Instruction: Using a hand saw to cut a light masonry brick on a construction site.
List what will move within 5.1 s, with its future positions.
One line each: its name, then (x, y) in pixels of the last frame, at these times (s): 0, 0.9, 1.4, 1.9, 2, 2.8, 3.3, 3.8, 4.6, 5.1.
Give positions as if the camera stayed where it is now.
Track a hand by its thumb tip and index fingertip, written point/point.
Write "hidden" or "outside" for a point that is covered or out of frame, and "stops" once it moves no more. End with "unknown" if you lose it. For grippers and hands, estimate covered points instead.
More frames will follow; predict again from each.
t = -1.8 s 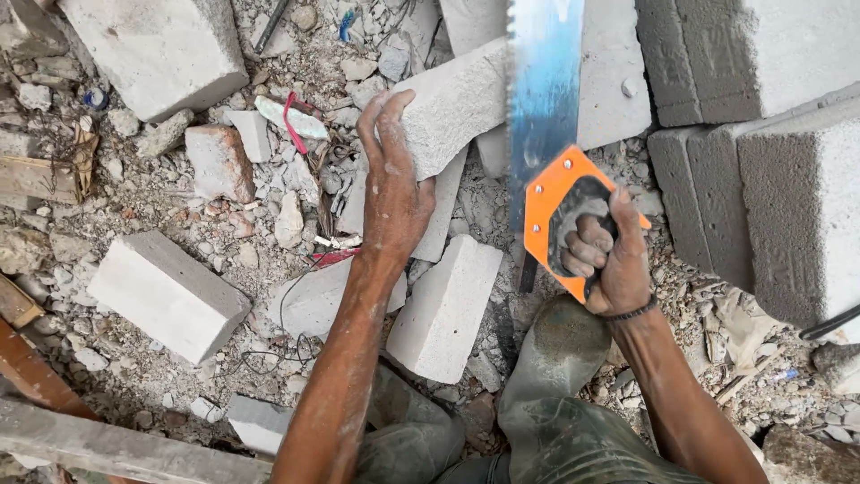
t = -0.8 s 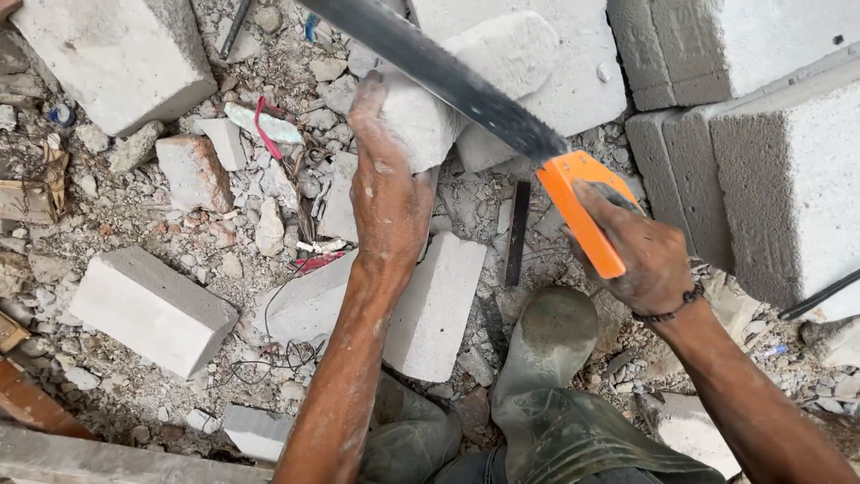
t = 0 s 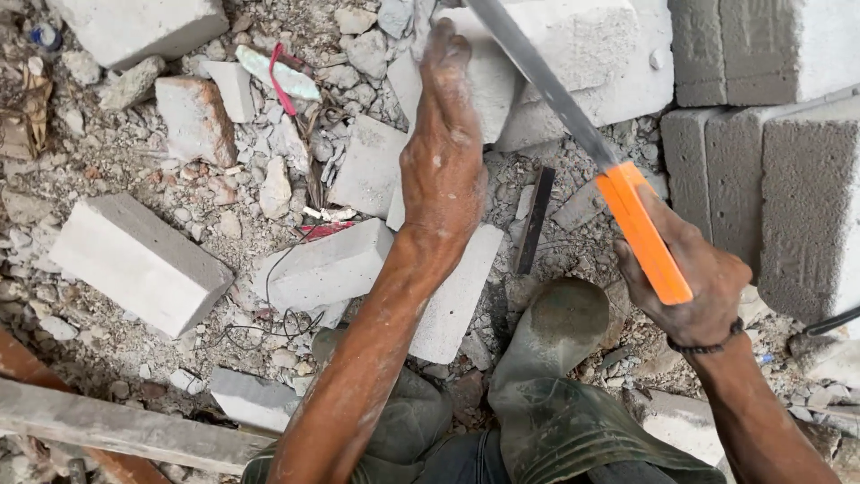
hand saw with orange handle: (580, 129) (609, 144) (611, 153) (644, 97) (637, 91) (606, 117) (567, 121) (704, 181) (674, 149) (620, 92)
white L-shaped lightweight brick piece: (531, 65) (534, 70) (542, 73) (511, 69) (502, 65) (510, 66) (504, 67) (530, 121) (502, 43) (541, 74)
left hand: (458, 111)/(455, 42) (473, 100)/(446, 51) (474, 103)/(463, 28) (500, 123)/(424, 46) (493, 122)/(410, 37) (500, 124)/(425, 40) (499, 132)/(436, 40) (508, 141)/(445, 65) (535, 139)/(460, 74) (593, 179)/(478, 105)
right hand: (623, 242)/(655, 200) (653, 258)/(682, 223) (643, 273)/(667, 251) (756, 166)/(700, 200) (745, 152)/(694, 177) (686, 196)/(660, 227) (663, 197)/(645, 231) (773, 284)/(719, 287) (708, 306)/(717, 266) (635, 287)/(688, 247)

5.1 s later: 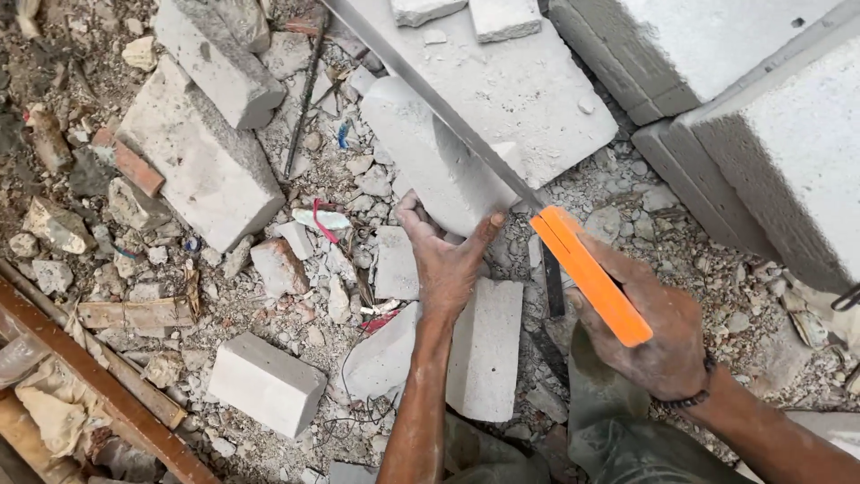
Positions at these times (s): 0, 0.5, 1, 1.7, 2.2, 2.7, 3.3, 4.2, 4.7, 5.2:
hand saw with orange handle: (484, 153) (402, 146) (446, 166) (377, 200) (373, 190) (381, 198) (377, 209) (383, 216) (384, 218) (358, 221)
white L-shaped lightweight brick piece: (441, 159) (449, 194) (444, 200) (453, 207) (459, 204) (451, 210) (464, 210) (474, 210) (470, 206) (459, 196)
left hand: (499, 219)/(421, 190) (483, 231)/(406, 208) (484, 239)/(401, 212) (402, 244)/(400, 209) (420, 246)/(394, 207) (423, 256)/(383, 212) (441, 252)/(414, 232) (440, 239)/(404, 224) (460, 236)/(416, 220) (460, 228)/(399, 226)
right hand: (575, 296)/(599, 249) (576, 314)/(594, 260) (630, 323)/(644, 280) (586, 333)/(594, 278) (570, 327)/(580, 275) (572, 326)/(581, 273) (568, 329)/(581, 272) (583, 350)/(598, 294) (556, 345)/(574, 288) (536, 329)/(548, 273)

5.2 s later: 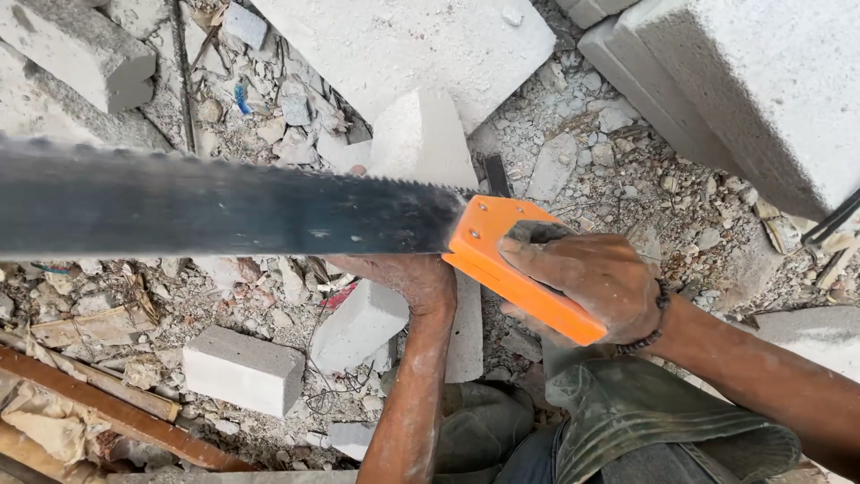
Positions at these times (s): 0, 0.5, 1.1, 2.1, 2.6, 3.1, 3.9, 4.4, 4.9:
hand saw with orange handle: (289, 212) (296, 172) (332, 125) (500, 175) (522, 150) (310, 197) (371, 157) (464, 129) (534, 151)
white L-shaped lightweight brick piece: (410, 161) (404, 153) (376, 161) (356, 182) (356, 156) (374, 149) (357, 137) (362, 123) (371, 130)
left hand: (420, 199)/(334, 219) (343, 197)/(263, 187) (265, 178)/(239, 142) (297, 215)/(313, 154) (283, 222)/(319, 189) (363, 190)/(339, 170) (271, 177)/(277, 152) (267, 158)/(289, 130) (275, 157)/(302, 121)
right hand: (524, 307)/(532, 244) (530, 277)/(541, 221) (550, 245)/(565, 192) (640, 279)/(634, 246) (618, 238)/(624, 214) (526, 323)/(535, 271) (558, 275)/(575, 235) (613, 244)/(626, 209) (603, 270)/(634, 233)

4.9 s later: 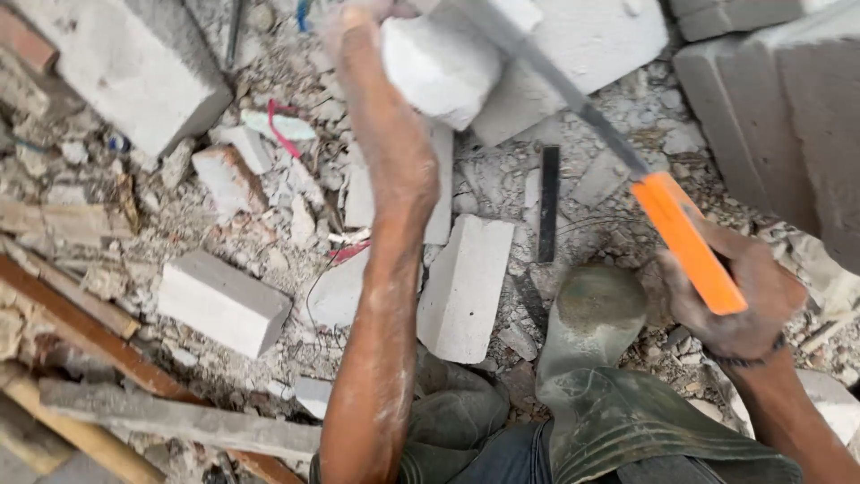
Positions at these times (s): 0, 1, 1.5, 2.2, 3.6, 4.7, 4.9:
hand saw with orange handle: (598, 126) (527, 83) (405, 119) (398, 124) (620, 117) (633, 96) (680, 144)
white L-shaped lightweight brick piece: (454, 56) (523, 40) (551, 73) (547, 74) (559, 68) (575, 55) (562, 65)
left hand: (348, 58)/(371, 29) (509, 97)/(472, 45) (551, 147)/(547, 120) (536, 173)/(493, 109) (538, 165)/(492, 84) (571, 116)/(530, 39) (564, 117)/(518, 47)
right hand: (639, 258)/(680, 226) (624, 274)/(645, 212) (603, 300)/(647, 245) (631, 300)/(645, 248) (748, 236)/(732, 222) (693, 237)/(739, 217) (724, 289)/(769, 280)

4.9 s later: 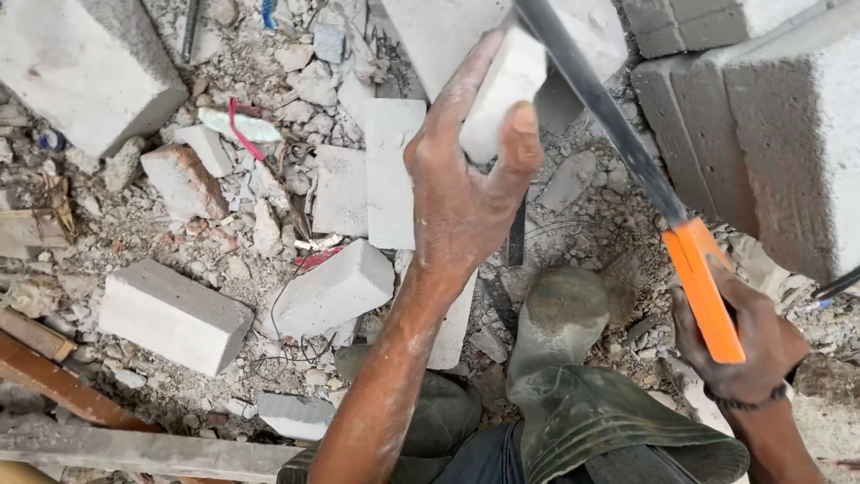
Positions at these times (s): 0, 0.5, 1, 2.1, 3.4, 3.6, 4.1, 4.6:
hand saw with orange handle: (632, 155) (669, 178) (666, 127) (657, 118) (590, 141) (475, 102) (371, 113) (441, 68)
white L-shaped lightweight brick piece: (524, 78) (545, 92) (514, 59) (522, 75) (478, 67) (479, 48) (488, 63) (476, 41)
left hand: (528, 127)/(483, 60) (506, 152)/(466, 88) (480, 166)/(442, 163) (487, 163)/(459, 122) (444, 92)/(419, 41) (437, 91)/(416, 47) (479, 124)/(455, 86) (425, 90)/(410, 55)
right hand: (675, 289)/(714, 279) (754, 301)/(724, 292) (775, 235)/(722, 241) (748, 216)/(705, 252) (633, 260)/(656, 212) (577, 250)/(610, 198) (569, 252)/(603, 209) (579, 222)/(584, 190)

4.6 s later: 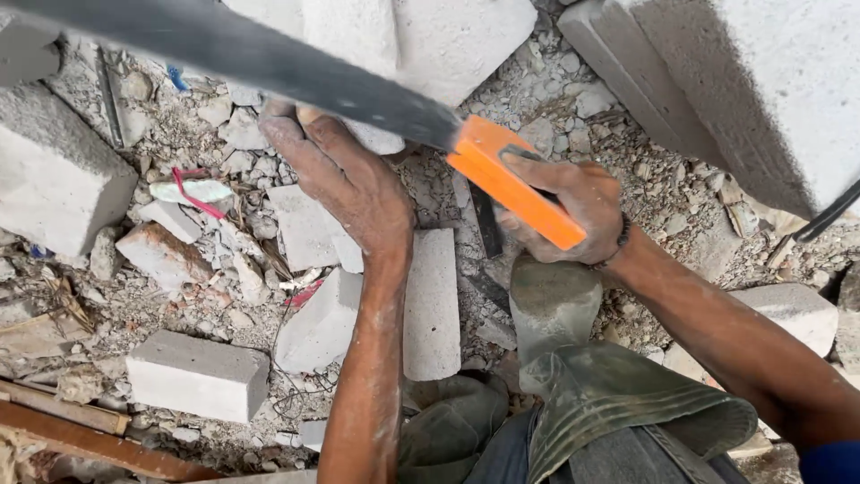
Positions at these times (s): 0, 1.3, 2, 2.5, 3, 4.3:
hand saw with orange handle: (336, 87) (423, 83) (542, 54) (466, 99) (426, 108) (485, 113)
white L-shaped lightweight brick piece: (352, 56) (347, 36) (322, 28) (376, 97) (385, 87) (403, 72)
left hand: (309, 119)/(295, 85) (312, 104)/(298, 67) (398, 119)/(295, 78) (374, 143)/(264, 39) (319, 110)/(295, 59) (349, 88)/(307, 37)
right hand: (515, 207)/(516, 173) (558, 220)/(571, 182) (618, 233)/(645, 203) (544, 230)/(585, 183) (515, 231)/(532, 194) (536, 210)/(562, 182)

